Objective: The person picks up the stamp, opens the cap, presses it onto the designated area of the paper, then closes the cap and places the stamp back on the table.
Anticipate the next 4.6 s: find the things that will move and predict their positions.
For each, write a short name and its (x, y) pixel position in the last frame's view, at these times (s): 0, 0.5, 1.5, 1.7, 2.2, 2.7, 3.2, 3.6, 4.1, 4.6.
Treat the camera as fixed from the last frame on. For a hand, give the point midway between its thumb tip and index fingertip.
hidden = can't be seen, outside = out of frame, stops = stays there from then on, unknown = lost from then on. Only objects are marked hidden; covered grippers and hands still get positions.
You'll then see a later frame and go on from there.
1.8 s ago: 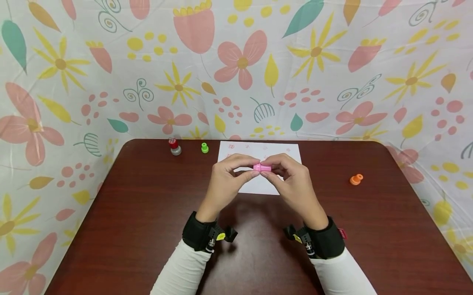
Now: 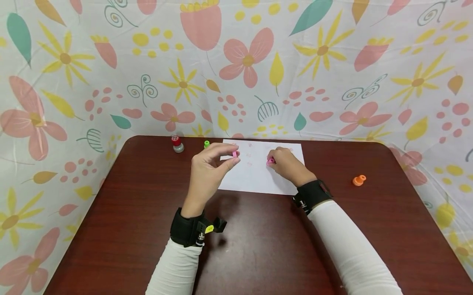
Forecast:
pink stamp: (271, 161) (270, 163) (270, 162) (272, 157) (277, 146) (263, 152) (258, 155) (257, 156) (249, 160) (222, 156)
pink stamp cap: (235, 154) (235, 154) (234, 152) (232, 152) (239, 153) (246, 156) (249, 157) (249, 158) (243, 162) hidden
left hand: (246, 154) (246, 154) (243, 153) (242, 152) (249, 153) (256, 156) (260, 157) (260, 158) (258, 161) (231, 158)
right hand: (277, 162) (277, 163) (277, 162) (278, 158) (280, 149) (267, 155) (262, 157) (264, 158) (256, 159) (255, 160)

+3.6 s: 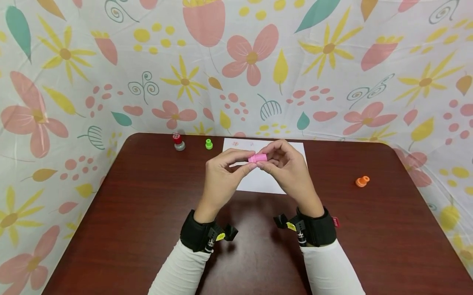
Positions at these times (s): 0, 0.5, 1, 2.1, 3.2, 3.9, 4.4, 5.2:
pink stamp: (260, 158) (252, 161) (224, 156) (179, 160) stops
left hand: (263, 159) (261, 162) (233, 158) (188, 162) (193, 159) (227, 171) (251, 184) (255, 184)
right hand: (267, 159) (259, 159) (258, 160) (259, 160) (299, 148) (344, 153) (362, 168) (366, 178)

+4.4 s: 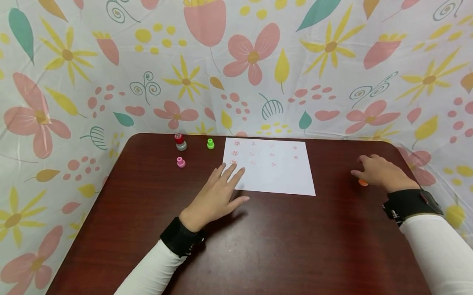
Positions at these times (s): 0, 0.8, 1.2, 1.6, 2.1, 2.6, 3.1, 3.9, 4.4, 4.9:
orange stamp: (363, 182) (364, 178) (357, 163) (334, 150) (309, 158) (291, 161) (288, 163) (288, 158) (288, 155) (298, 153)
orange stamp cap: hidden hidden hidden (324, 151) (296, 155) (279, 158) (275, 159) (274, 158) (274, 157) (268, 153)
left hand: (253, 183) (258, 184) (251, 174) (261, 163) (282, 159) (291, 159) (286, 160) (285, 159) (284, 158) (278, 155)
right hand: (365, 167) (369, 177) (360, 163) (335, 152) (311, 156) (295, 160) (291, 163) (290, 161) (290, 160) (296, 157)

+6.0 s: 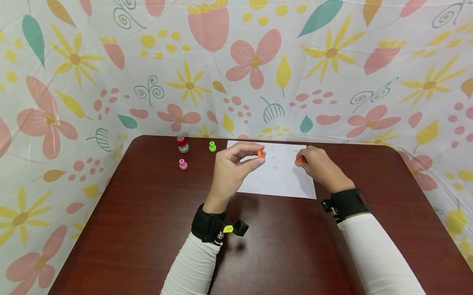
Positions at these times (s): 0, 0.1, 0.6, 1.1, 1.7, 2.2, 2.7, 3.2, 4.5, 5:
orange stamp: (300, 161) (300, 162) (299, 166) (298, 166) (298, 166) (300, 151) (288, 148) (275, 154) (267, 159) (238, 155)
left hand: (270, 155) (270, 155) (271, 156) (270, 156) (268, 155) (268, 153) (271, 154) (272, 155) (272, 160) (246, 157)
right hand: (305, 163) (305, 165) (306, 168) (308, 168) (306, 169) (304, 153) (292, 150) (280, 155) (275, 157) (275, 160)

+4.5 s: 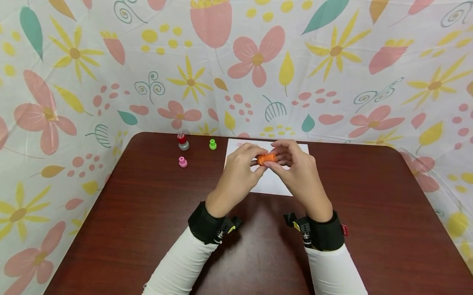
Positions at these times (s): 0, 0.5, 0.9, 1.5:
orange stamp: (268, 158) (239, 154) (219, 153) (211, 158)
left hand: (274, 160) (247, 156) (227, 154) (220, 159)

